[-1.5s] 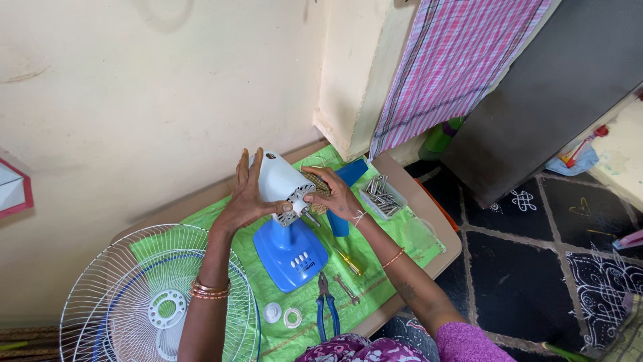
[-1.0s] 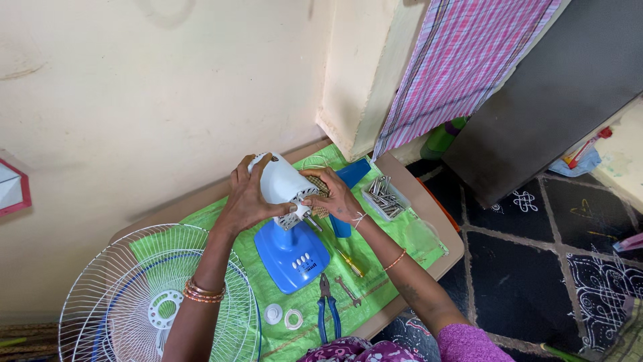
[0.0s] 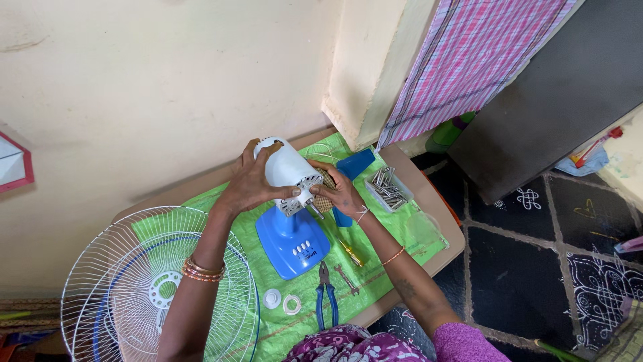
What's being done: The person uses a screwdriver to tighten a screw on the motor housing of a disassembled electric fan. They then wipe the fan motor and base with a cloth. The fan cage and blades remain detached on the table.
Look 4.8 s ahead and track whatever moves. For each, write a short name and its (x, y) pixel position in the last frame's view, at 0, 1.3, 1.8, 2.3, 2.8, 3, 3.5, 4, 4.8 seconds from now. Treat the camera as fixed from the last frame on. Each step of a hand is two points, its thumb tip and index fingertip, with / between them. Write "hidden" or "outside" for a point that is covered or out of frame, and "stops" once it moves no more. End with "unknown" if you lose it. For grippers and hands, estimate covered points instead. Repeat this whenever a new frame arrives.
brown checked cloth: (323, 191) (344, 264) stops
left hand: (298, 198)/(275, 144) (292, 203)/(283, 149) (296, 205)/(280, 147) (294, 209)/(280, 153) (292, 220)/(268, 149) (291, 219)/(265, 148) (292, 211)/(260, 150) (301, 203)/(275, 139) (295, 198)/(284, 147)
right hand: (310, 189)/(308, 162) (319, 205)/(298, 146) (314, 203)/(307, 158) (310, 201)/(308, 160) (309, 202)/(308, 159) (310, 201)/(309, 159) (300, 203)/(307, 161) (304, 201)/(307, 165) (318, 191)/(318, 169)

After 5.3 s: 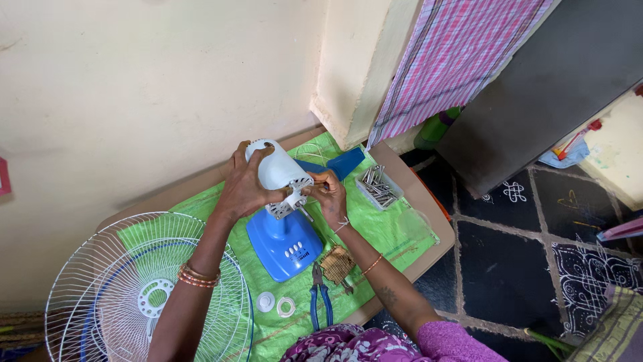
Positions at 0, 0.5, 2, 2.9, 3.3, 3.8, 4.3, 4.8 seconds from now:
brown checked cloth: (336, 263) (336, 263) (336, 263) (336, 263) (336, 263) (336, 263) (333, 261) (336, 203)
left hand: (287, 200)/(269, 150) (286, 200)/(271, 148) (289, 197)/(271, 147) (275, 215)/(264, 205) (282, 212)/(270, 209) (280, 213)/(259, 191) (293, 168)/(292, 150) (310, 183)/(299, 163)
right hand: (303, 193)/(310, 182) (315, 188)/(312, 180) (305, 193)/(304, 183) (304, 197)/(302, 184) (307, 194)/(312, 175) (313, 200)/(312, 181) (336, 253)/(343, 243) (345, 204)/(354, 196)

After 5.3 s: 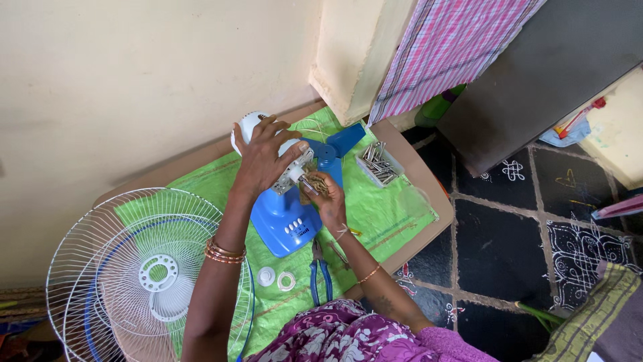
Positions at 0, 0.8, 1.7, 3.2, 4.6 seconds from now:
brown checked cloth: (313, 186) (291, 196) (325, 183) (281, 209) (267, 208)
left hand: (306, 147)/(300, 138) (317, 169)/(304, 138) (314, 160)/(303, 139) (285, 229)/(269, 202) (285, 212)/(261, 201)
right hand: (305, 188)/(308, 175) (295, 219)/(288, 211) (331, 192)/(332, 176) (283, 211)/(280, 206) (296, 195)/(292, 193)

